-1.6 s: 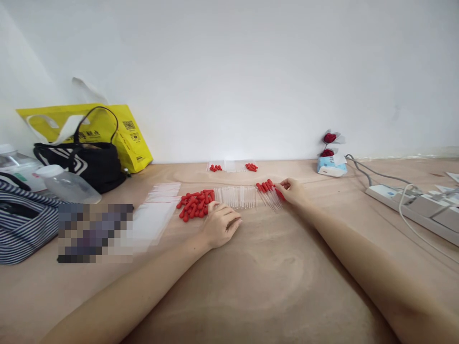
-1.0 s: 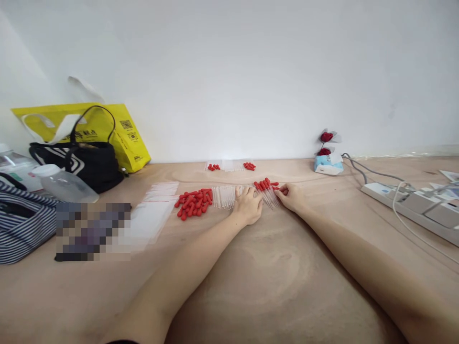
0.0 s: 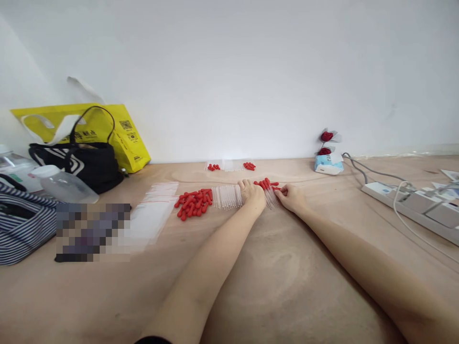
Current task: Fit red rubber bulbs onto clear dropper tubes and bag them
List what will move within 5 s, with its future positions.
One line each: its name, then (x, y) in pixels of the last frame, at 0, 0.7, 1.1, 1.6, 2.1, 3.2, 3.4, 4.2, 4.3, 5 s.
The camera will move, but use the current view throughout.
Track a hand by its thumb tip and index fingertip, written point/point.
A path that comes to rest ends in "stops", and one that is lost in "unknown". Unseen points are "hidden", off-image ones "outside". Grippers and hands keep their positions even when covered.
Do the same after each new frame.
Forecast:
red rubber bulb: hidden hidden (248, 211) (248, 213) (247, 215) (248, 215) (248, 214) (253, 205) (251, 197) (262, 178)
clear dropper tube: hidden (233, 217) (237, 216) (235, 214) (237, 216) (237, 215) (237, 215) (240, 210) (239, 208) (263, 192)
left hand: (258, 194)/(256, 193) (221, 220)/(219, 223) (234, 218)/(232, 218) (232, 213)/(231, 217) (232, 214)/(237, 218) (233, 215)/(236, 217) (233, 215)/(236, 217) (235, 212)/(235, 214) (236, 212)/(236, 215) (239, 217)/(239, 218)
right hand: (276, 192)/(279, 195) (260, 195)/(261, 197) (249, 214)/(247, 214) (248, 216)/(247, 215) (246, 219)/(242, 219) (243, 219)/(243, 218) (242, 218)/(243, 218) (246, 209)/(248, 206) (246, 202)/(250, 195) (264, 183)/(266, 179)

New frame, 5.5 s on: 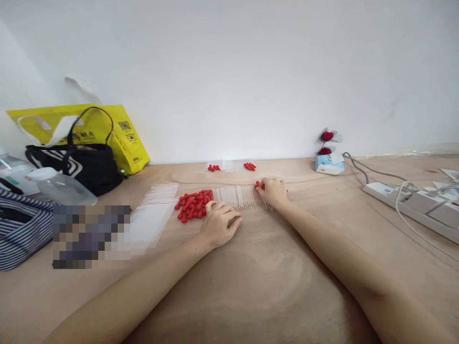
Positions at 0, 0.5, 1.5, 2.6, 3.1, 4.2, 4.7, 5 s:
red rubber bulb: hidden (283, 190) hidden (247, 216) (248, 218) (252, 213) (251, 213) (252, 201)
clear dropper tube: hidden hidden (241, 206) (238, 215) (239, 218) (240, 215) (238, 215) (240, 210)
left hand: (240, 219)/(240, 220) (255, 195)/(252, 197) (233, 209)/(231, 213) (228, 217)/(238, 218) (230, 220)/(238, 219) (235, 217)/(240, 214) (235, 217)/(237, 218) (238, 213)/(241, 216)
right hand: (260, 186)/(262, 188) (279, 189)/(280, 190) (270, 182)/(268, 178) (246, 219)/(244, 220) (245, 222)/(245, 222) (248, 218)/(246, 214) (249, 216)/(246, 216) (245, 211)/(247, 202)

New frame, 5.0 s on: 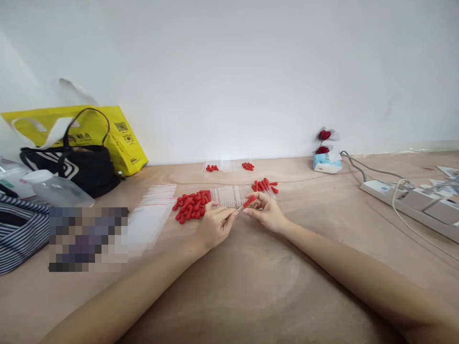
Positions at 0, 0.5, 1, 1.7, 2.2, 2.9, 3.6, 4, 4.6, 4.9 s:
red rubber bulb: (250, 201) (266, 178) hidden hidden hidden hidden hidden hidden hidden hidden
clear dropper tube: (238, 210) (265, 193) hidden hidden hidden hidden hidden hidden hidden hidden
red rubber bulb: (275, 190) (275, 190) (275, 190) (275, 190) (276, 190) (242, 211) (243, 213) stops
clear dropper tube: hidden hidden hidden hidden (244, 188) (232, 212) (234, 214) stops
left hand: (236, 213)/(239, 216) (236, 214)/(237, 215) (245, 199)/(244, 200) (252, 192)/(251, 191) (239, 192)/(238, 195) (224, 213)/(229, 215) (225, 216)/(233, 217) (225, 217)/(233, 218) (228, 217)/(235, 217) (230, 217)/(237, 218)
right hand: (243, 211)/(245, 202) (261, 186)/(268, 181) (258, 184)/(263, 187) (273, 189)/(278, 192) (275, 187)/(278, 191) (245, 215)/(241, 214) (243, 216)/(241, 218) (243, 218)/(241, 219) stops

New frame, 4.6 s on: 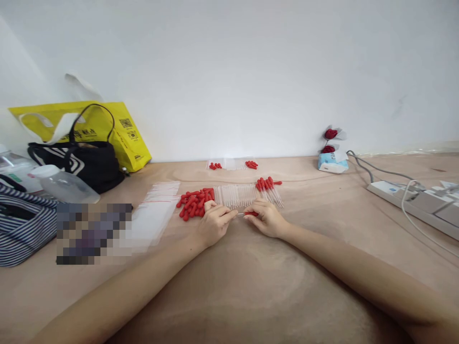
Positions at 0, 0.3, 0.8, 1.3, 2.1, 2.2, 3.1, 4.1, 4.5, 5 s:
red rubber bulb: (250, 214) (249, 215) (252, 207) (276, 180) hidden hidden hidden hidden hidden hidden
clear dropper tube: (240, 214) (239, 215) (239, 211) (273, 195) hidden hidden hidden hidden hidden hidden
red rubber bulb: (278, 183) (278, 183) (278, 183) (277, 182) (276, 182) (276, 182) (284, 175) (248, 213) stops
left hand: (232, 215)/(238, 216) (233, 216)/(241, 216) (235, 214)/(239, 211) (235, 213)/(236, 211) (228, 202)/(227, 202) (230, 197)/(226, 195) (233, 191)/(231, 191) (227, 213)/(233, 213) (226, 212)/(232, 212) (234, 214)/(236, 215)
right hand: (245, 217)/(245, 218) (244, 218)/(242, 218) (249, 214)/(247, 210) (273, 175)/(274, 173) (278, 183)/(278, 183) (276, 183)/(277, 185) (280, 176)/(279, 175) (247, 216)/(247, 215) (249, 212)/(243, 206) (244, 215)/(243, 217)

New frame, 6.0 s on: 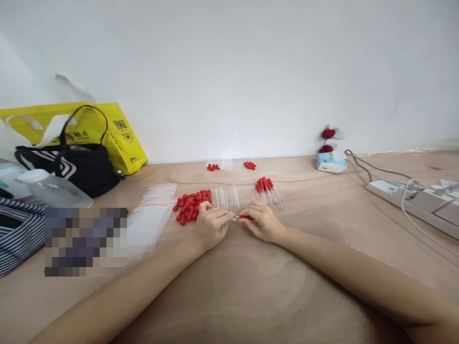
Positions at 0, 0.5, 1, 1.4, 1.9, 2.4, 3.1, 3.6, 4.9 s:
red rubber bulb: (246, 217) (249, 211) (248, 216) (248, 213) (258, 176) (268, 179) hidden hidden hidden
clear dropper tube: (235, 218) (236, 212) (236, 215) (234, 213) (253, 192) (272, 194) hidden hidden hidden
left hand: (234, 217)/(235, 220) (234, 216)/(235, 214) (233, 215)/(233, 218) (232, 213)/(233, 216) (235, 216)/(237, 211) (233, 216)/(235, 217) (227, 211)/(229, 209) (203, 198)/(199, 197) (233, 218)/(235, 216)
right hand: (241, 221)/(239, 220) (244, 214)/(243, 216) (243, 217)/(243, 217) (242, 214)/(242, 215) (254, 180)/(253, 174) (267, 181)/(270, 174) (269, 179)/(269, 179) (258, 194)/(258, 193) (251, 216)/(246, 214)

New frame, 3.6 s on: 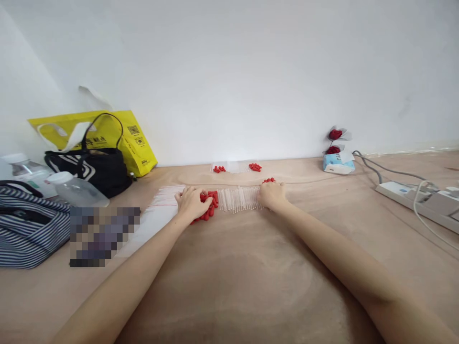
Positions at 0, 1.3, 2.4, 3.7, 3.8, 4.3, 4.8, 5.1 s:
red rubber bulb: hidden (235, 216) (239, 219) (242, 216) (242, 216) (242, 217) (237, 211) (257, 184)
clear dropper tube: hidden (251, 211) (249, 219) (250, 215) (249, 215) (250, 216) (248, 211) (265, 195)
left hand: (210, 198)/(207, 197) (240, 217)/(241, 216) (240, 219)/(243, 222) (241, 216)/(247, 213) (243, 216)/(246, 214) (243, 216)/(247, 218) (237, 211)/(242, 209) (230, 208)/(231, 200)
right hand: (263, 195)/(263, 194) (257, 216)/(252, 214) (260, 220)/(252, 222) (256, 217)/(250, 213) (256, 217)/(250, 215) (257, 216)/(250, 217) (258, 213)/(253, 211) (267, 196)/(266, 198)

